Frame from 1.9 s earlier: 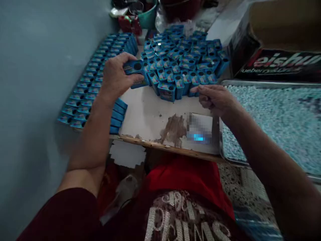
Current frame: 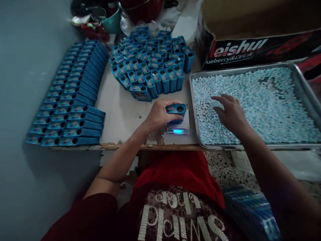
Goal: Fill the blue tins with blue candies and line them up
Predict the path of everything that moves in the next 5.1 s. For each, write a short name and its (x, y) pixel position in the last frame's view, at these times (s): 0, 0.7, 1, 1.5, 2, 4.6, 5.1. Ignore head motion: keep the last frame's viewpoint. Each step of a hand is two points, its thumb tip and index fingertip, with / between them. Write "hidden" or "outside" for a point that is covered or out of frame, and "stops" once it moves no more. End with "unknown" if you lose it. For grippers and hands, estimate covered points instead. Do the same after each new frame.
blue tin with round opening: (176, 111) (172, 116) (172, 116) (180, 115) (160, 117) (87, 103) (87, 103)
blue tin with round opening: (140, 92) (162, 94) (174, 95) (193, 97) hidden (179, 115) (191, 108)
left hand: (180, 117)/(182, 106) (156, 125)/(153, 115) (155, 122)/(152, 111) (182, 123)/(181, 102) (168, 121)/(163, 112) (160, 119)/(158, 105) (185, 106)/(194, 101)

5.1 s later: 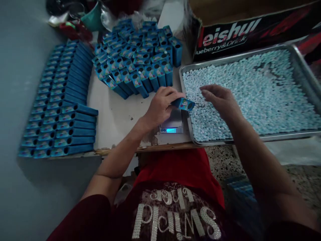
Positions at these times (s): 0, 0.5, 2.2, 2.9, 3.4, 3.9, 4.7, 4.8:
blue tin with round opening: (183, 104) (206, 83) hidden (207, 89) (170, 108) (170, 111) stops
left hand: (177, 103)/(186, 98) (203, 80)/(210, 79) unknown
right hand: (199, 88)/(198, 91) (212, 74)/(204, 90) (212, 81)/(209, 83) (211, 78)/(206, 85) (204, 87)/(206, 87) (209, 88)/(215, 90) (210, 98)/(214, 96) (209, 98)/(213, 97)

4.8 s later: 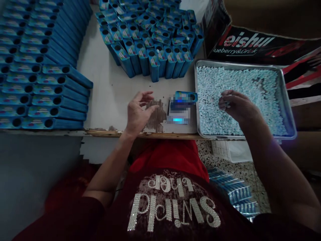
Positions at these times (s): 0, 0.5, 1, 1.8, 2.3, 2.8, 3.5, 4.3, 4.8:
blue tin with round opening: (185, 100) (228, 91) (231, 90) (182, 101) stops
left hand: (159, 106)/(153, 92) (215, 83)/(221, 86) (216, 82)/(226, 85) (179, 108)/(172, 95) (149, 100)/(142, 88) (154, 104)/(149, 91) (163, 109)/(163, 94) (152, 105)/(151, 89) (162, 101)/(164, 84)
right hand: (219, 96)/(223, 95) (228, 83)/(217, 88) (220, 90)/(218, 87) (213, 92)/(217, 93) (222, 95)/(224, 95) (215, 96)/(216, 94) (191, 99)/(192, 97) (222, 92)/(225, 92) (220, 99)/(219, 100)

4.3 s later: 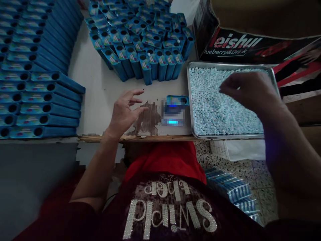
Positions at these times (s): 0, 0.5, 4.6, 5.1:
blue tin with round opening: (146, 69) (146, 69) (197, 88) (203, 87)
left hand: (146, 108)/(144, 93) (155, 105)/(156, 88) (199, 80)/(208, 81) (212, 78)/(217, 83)
right hand: (214, 93)/(217, 93) (214, 100)/(212, 101) (212, 80)/(201, 88) (211, 87)/(205, 87)

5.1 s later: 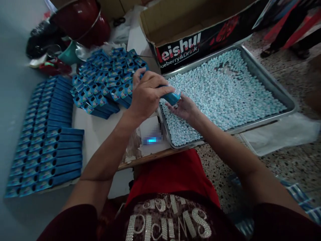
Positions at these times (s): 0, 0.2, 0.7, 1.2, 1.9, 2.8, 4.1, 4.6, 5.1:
blue tin with round opening: (171, 97) (172, 98) (161, 94) (147, 122) (158, 119) (154, 121) (152, 102) (142, 126) (140, 128)
left hand: (164, 91)/(172, 93) (167, 92)/(174, 94) (160, 96)/(156, 89) (147, 130)/(135, 122) (102, 144)/(92, 140) (146, 130)/(138, 120) (154, 108)/(146, 98) (145, 132)/(137, 119) (118, 135)/(109, 127)
right hand: (180, 93)/(173, 96) (180, 92)/(174, 94) (176, 95)/(173, 95) (174, 96)/(174, 97) (182, 101)/(183, 102) (162, 110)/(163, 105) (174, 103)/(175, 101) (160, 104)/(160, 107) (151, 116)/(148, 113)

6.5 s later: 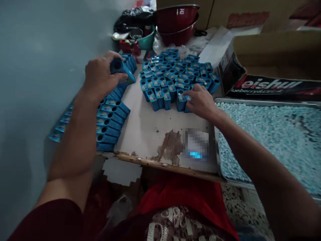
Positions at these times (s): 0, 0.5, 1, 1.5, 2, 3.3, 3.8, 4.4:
blue tin with round opening: (181, 100) (177, 104) (196, 136) (201, 134) (201, 134) (249, 123) (221, 115) (202, 139)
right hand: (186, 104)/(184, 101) (178, 109)/(180, 103) (191, 136)/(203, 136) (232, 146)/(237, 134) (238, 140)/(238, 139) (239, 114)/(233, 119) (238, 116)/(236, 119) (234, 105)/(224, 120)

